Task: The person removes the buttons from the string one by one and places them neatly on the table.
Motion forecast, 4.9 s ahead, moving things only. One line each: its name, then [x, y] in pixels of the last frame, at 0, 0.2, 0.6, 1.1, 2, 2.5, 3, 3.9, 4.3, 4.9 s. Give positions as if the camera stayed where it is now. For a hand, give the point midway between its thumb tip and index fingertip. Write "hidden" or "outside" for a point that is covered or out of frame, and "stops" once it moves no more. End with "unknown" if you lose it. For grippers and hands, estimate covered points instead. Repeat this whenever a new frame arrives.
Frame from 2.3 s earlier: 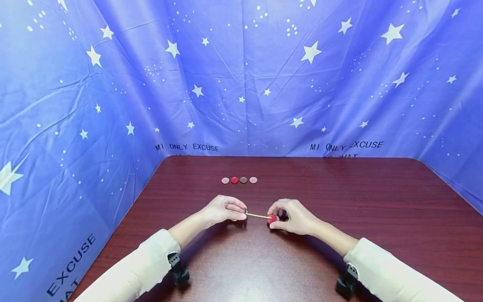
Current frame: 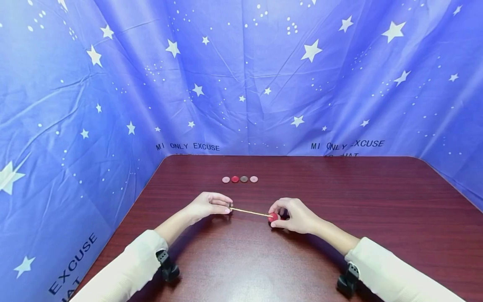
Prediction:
brown button: [231, 207] [229, 207] [226, 206] [220, 204] [219, 199] [218, 196] [215, 198] [212, 194] [212, 189] [211, 178]
yellow string with buttons: [253, 212] [253, 212] [251, 212] [249, 211] [248, 210] [248, 208] [248, 210] [265, 221] stops
left hand: [233, 207] [232, 207] [229, 206] [224, 204] [220, 198] [219, 195] [221, 198] [215, 194] [215, 189] [213, 178]

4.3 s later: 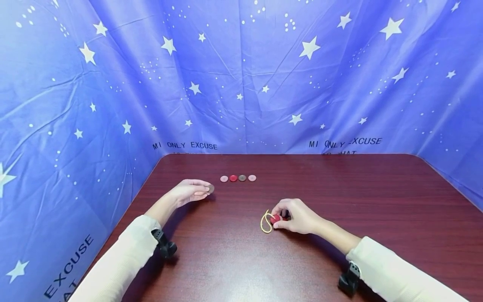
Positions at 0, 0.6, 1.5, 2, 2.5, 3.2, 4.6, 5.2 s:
brown button: [210, 189] [209, 178] [213, 176] stops
left hand: [213, 189] [211, 178] [214, 176] [215, 177] [215, 177] [214, 177] [225, 190] [236, 194]

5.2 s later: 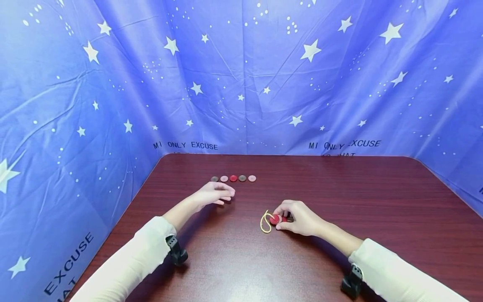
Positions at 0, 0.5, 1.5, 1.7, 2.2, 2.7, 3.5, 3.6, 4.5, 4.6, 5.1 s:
red button: [275, 220] [275, 219] [276, 215] [276, 214] [275, 213] [275, 213] [273, 212] [271, 212] [257, 208] [254, 207] [245, 206]
yellow string with buttons: [264, 221] [264, 220] [265, 220] [265, 220] [266, 221] [267, 225] [266, 225] [266, 225] [265, 211] [264, 210] [260, 210]
left hand: [236, 194] [240, 197] [254, 202] [259, 204] [273, 211] [276, 216] [279, 216] [277, 215] [261, 211] [259, 210] [250, 209]
right hand: [278, 224] [279, 224] [281, 220] [280, 219] [280, 218] [279, 217] [279, 217] [279, 217] [282, 214] stops

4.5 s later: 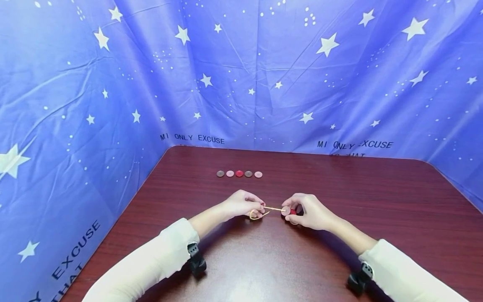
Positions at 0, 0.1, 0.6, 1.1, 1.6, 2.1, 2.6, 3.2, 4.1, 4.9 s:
red button: [263, 206] [261, 205] [251, 204] [247, 202] [244, 202] [241, 202] [237, 201] [232, 200] [222, 194] [234, 186]
yellow string with buttons: [272, 209] [271, 208] [267, 208] [265, 208] [263, 207] [261, 207] stops
left hand: [268, 209] [266, 208] [257, 206] [252, 205] [248, 205] [245, 205] [241, 204] [236, 201] [224, 194] [236, 184]

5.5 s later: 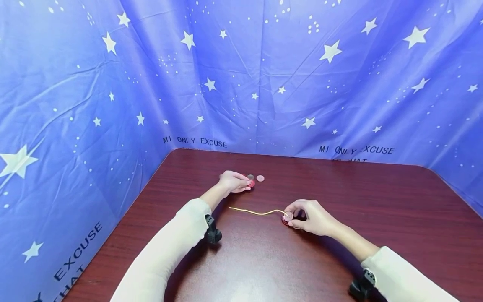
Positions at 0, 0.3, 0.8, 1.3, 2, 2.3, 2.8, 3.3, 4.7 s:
yellow string with buttons: [261, 214] [261, 213] [261, 213] [261, 213] [261, 213] [261, 213] [262, 213] [266, 213] [291, 215]
left hand: [254, 182] [258, 183] [260, 184] [257, 182] [252, 186] [253, 189] [263, 195] [276, 204] [289, 215]

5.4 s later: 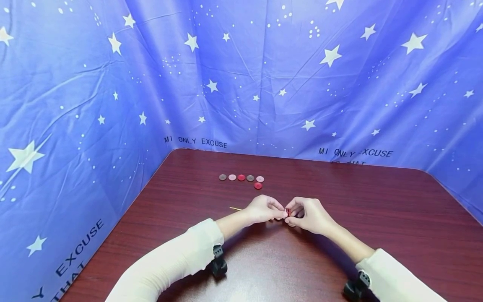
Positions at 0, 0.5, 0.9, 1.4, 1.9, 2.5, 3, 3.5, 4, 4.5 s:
pink button: [285, 214] [283, 214] [282, 214] [278, 211] [273, 209] [269, 207] [265, 208] [262, 206] [258, 205] [255, 205]
yellow string with buttons: [289, 214] [288, 214] [289, 214] [285, 212] [282, 211] [281, 211] [279, 210] [277, 210] stops
left hand: [290, 216] [288, 215] [287, 215] [284, 213] [279, 210] [275, 208] [272, 208] [267, 207] [264, 206] [260, 207]

